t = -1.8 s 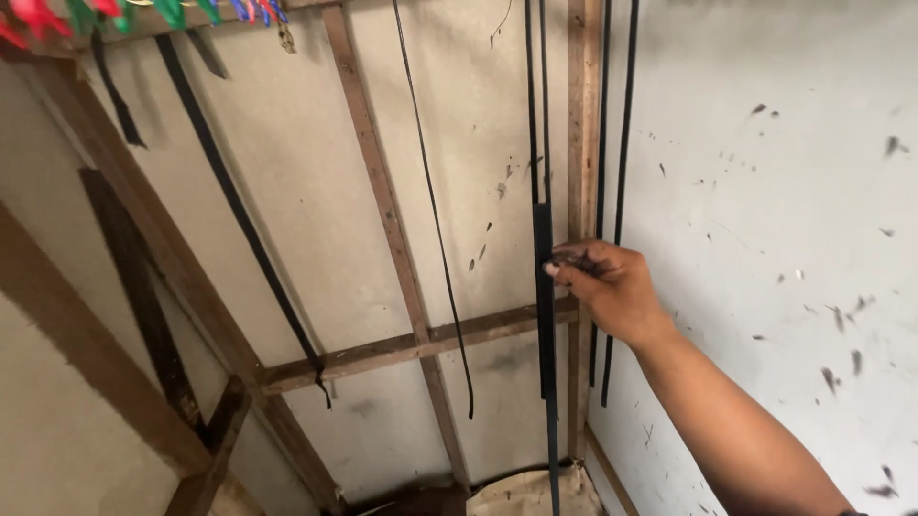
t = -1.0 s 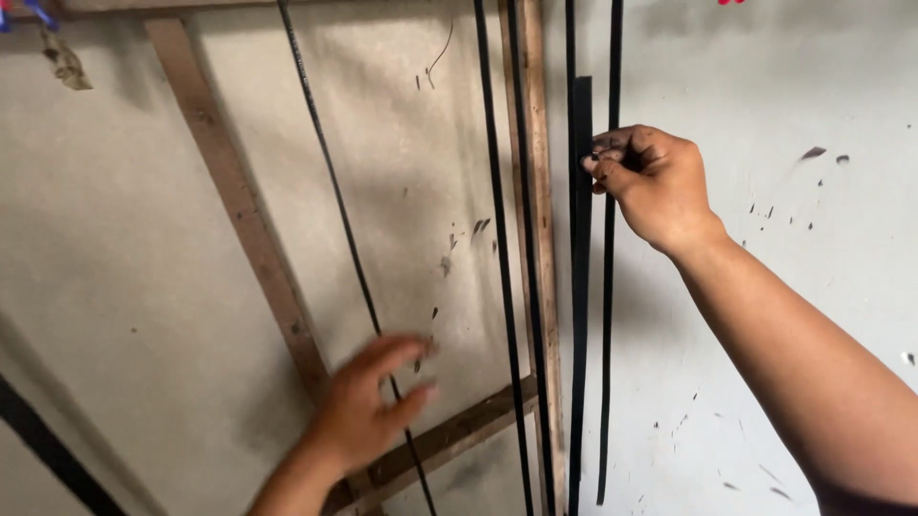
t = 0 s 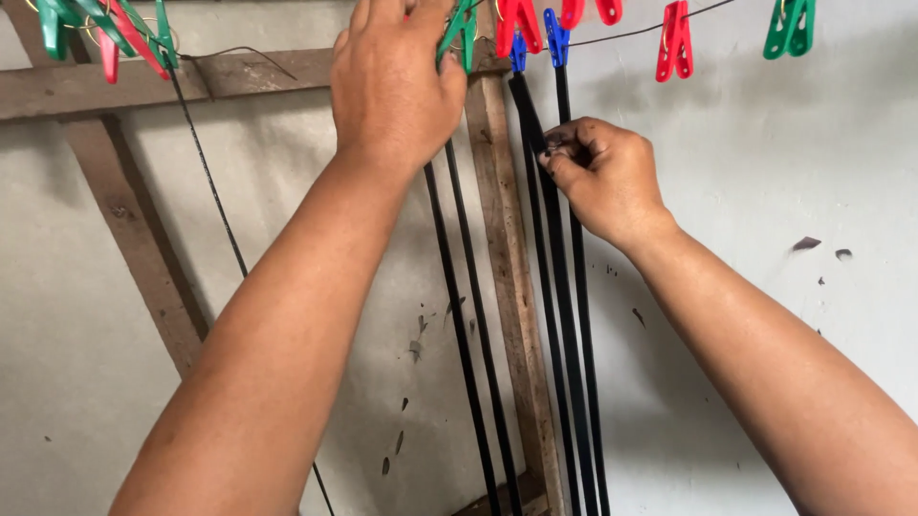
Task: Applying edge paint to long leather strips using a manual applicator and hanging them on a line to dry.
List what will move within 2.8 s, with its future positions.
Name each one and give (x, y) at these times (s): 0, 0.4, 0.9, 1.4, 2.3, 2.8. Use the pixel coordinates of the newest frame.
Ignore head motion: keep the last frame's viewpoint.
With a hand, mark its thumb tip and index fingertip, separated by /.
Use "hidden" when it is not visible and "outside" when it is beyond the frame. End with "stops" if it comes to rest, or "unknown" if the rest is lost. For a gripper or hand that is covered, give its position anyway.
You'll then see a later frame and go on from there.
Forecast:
black leather strip: (565, 294) (563, 285) (579, 288) (587, 286) (562, 285) (534, 288)
green clothespin: (460, 34) (461, 20) (467, 27) (475, 41) (479, 44) (465, 18)
left hand: (442, 59)/outside (427, 63)/outside (414, 28)/(433, 2) (404, 31)/(433, 28) (412, 36)/(439, 35) (398, 55)/(441, 6)
right hand: (547, 157)/(546, 143) (551, 137)/(544, 121) (565, 125)/(547, 114) (563, 121)/(546, 110) (539, 120)/(528, 109) (505, 137)/(493, 92)

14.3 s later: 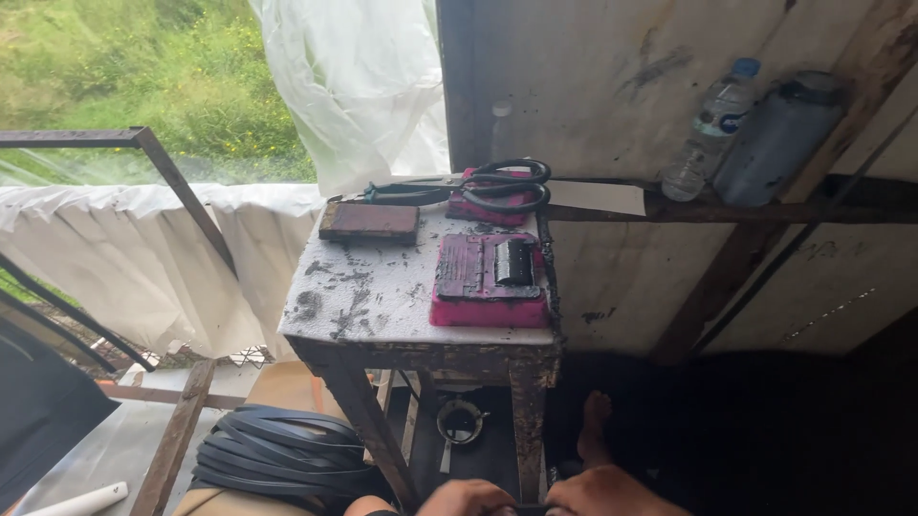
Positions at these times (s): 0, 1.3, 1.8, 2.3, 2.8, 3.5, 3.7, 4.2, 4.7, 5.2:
black leather strip: hidden (341, 262) (385, 268) (376, 266) (408, 267) (512, 261) (529, 263) (546, 251) (511, 263) (428, 266)

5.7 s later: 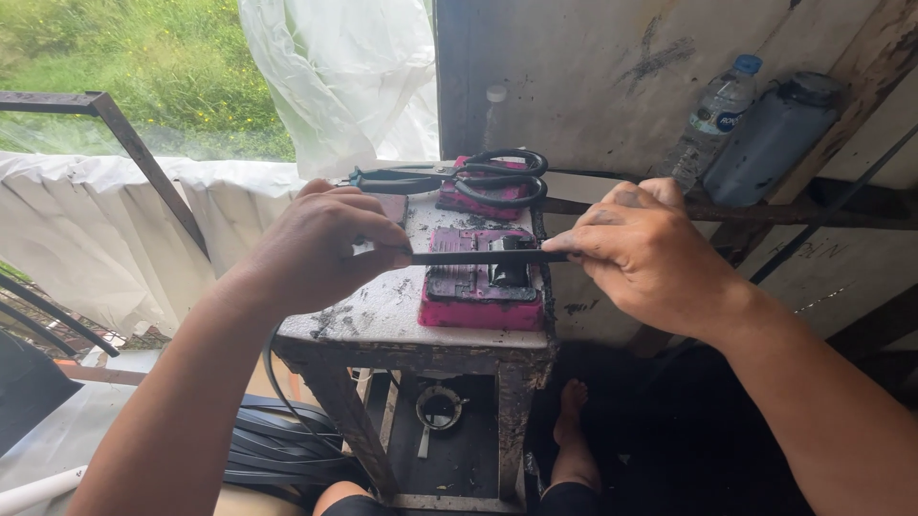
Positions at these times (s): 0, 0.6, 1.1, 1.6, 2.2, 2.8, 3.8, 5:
black leather strip: (452, 258) (540, 260) (558, 265) (512, 259) (423, 245) (454, 255) (576, 258) (478, 253)
left hand: (410, 259)/(406, 265) (508, 258)/(507, 257) (535, 260)/(528, 258) (434, 288)/(454, 268) (330, 247)/(336, 244) (374, 252)/(379, 248) (504, 251)/(501, 242) (395, 263)/(403, 250)
right hand: (581, 258)/(551, 253) (678, 267)/(657, 261) (654, 256)/(607, 255) (624, 255)/(580, 251) (568, 249)/(527, 245) (597, 254)/(568, 254) (722, 270)/(690, 256) (606, 247)/(577, 241)

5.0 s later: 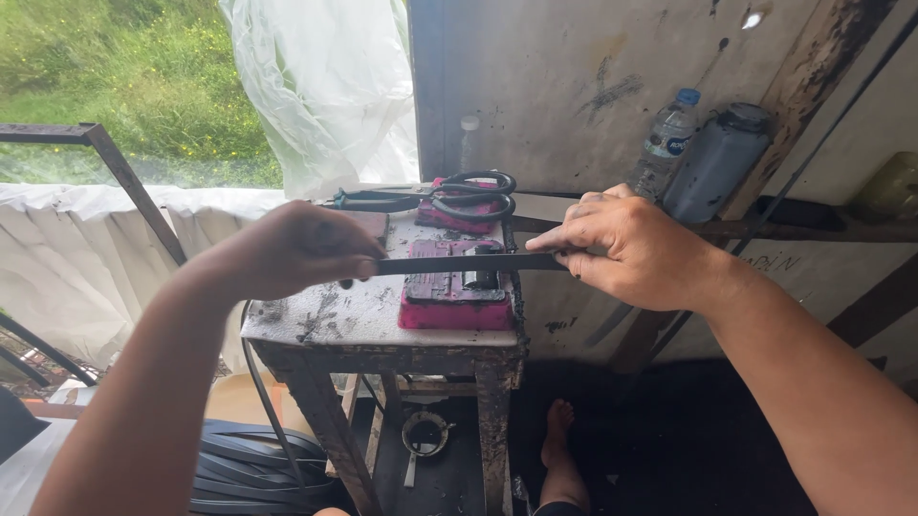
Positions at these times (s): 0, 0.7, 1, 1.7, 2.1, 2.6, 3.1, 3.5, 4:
black leather strip: (452, 264) (433, 269) (495, 269) (551, 271) (553, 262) (548, 264) (453, 258) (438, 262) (503, 267)
left hand: (375, 274)/(382, 264) (352, 270)/(352, 278) (413, 270)/(406, 275) (489, 260)/(485, 255) (501, 253)/(499, 246) (519, 253)/(521, 248) (362, 261)/(365, 248) (339, 260)/(347, 253) (411, 265)/(410, 263)
right hand: (566, 255)/(541, 252) (556, 268)/(523, 262) (618, 273)/(583, 264) (676, 284)/(647, 275) (671, 282)/(633, 291) (604, 252)/(565, 250) (575, 255)/(550, 253) (551, 265)/(526, 261) (618, 272)/(588, 266)

